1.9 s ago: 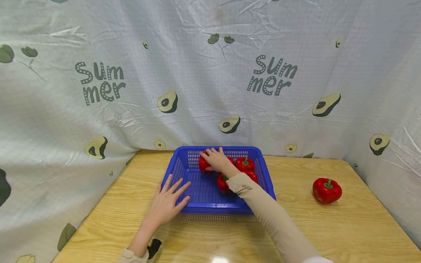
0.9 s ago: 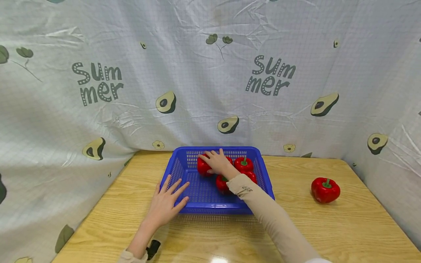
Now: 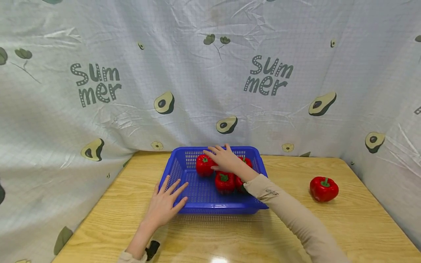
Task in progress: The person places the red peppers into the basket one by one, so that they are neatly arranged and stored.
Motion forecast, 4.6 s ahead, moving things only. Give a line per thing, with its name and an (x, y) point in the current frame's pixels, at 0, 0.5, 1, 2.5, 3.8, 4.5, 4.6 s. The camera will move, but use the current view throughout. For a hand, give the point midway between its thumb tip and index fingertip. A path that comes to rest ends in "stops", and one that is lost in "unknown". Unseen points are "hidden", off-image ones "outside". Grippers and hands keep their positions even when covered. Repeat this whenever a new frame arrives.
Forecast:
right hand: (205, 160) (219, 163) (241, 169) (312, 181) (317, 189) stops

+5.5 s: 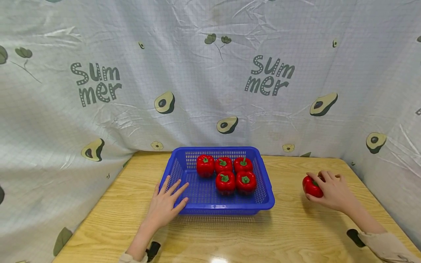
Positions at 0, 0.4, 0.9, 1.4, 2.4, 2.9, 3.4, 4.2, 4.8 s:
red bell pepper: (316, 187) (304, 181) (289, 175) (272, 168) (233, 162) (218, 163) (205, 169) (205, 177) (204, 181)
right hand: (305, 185) (294, 180) (278, 174) (262, 169) (222, 162) (207, 164) (196, 173) (197, 180) (197, 183)

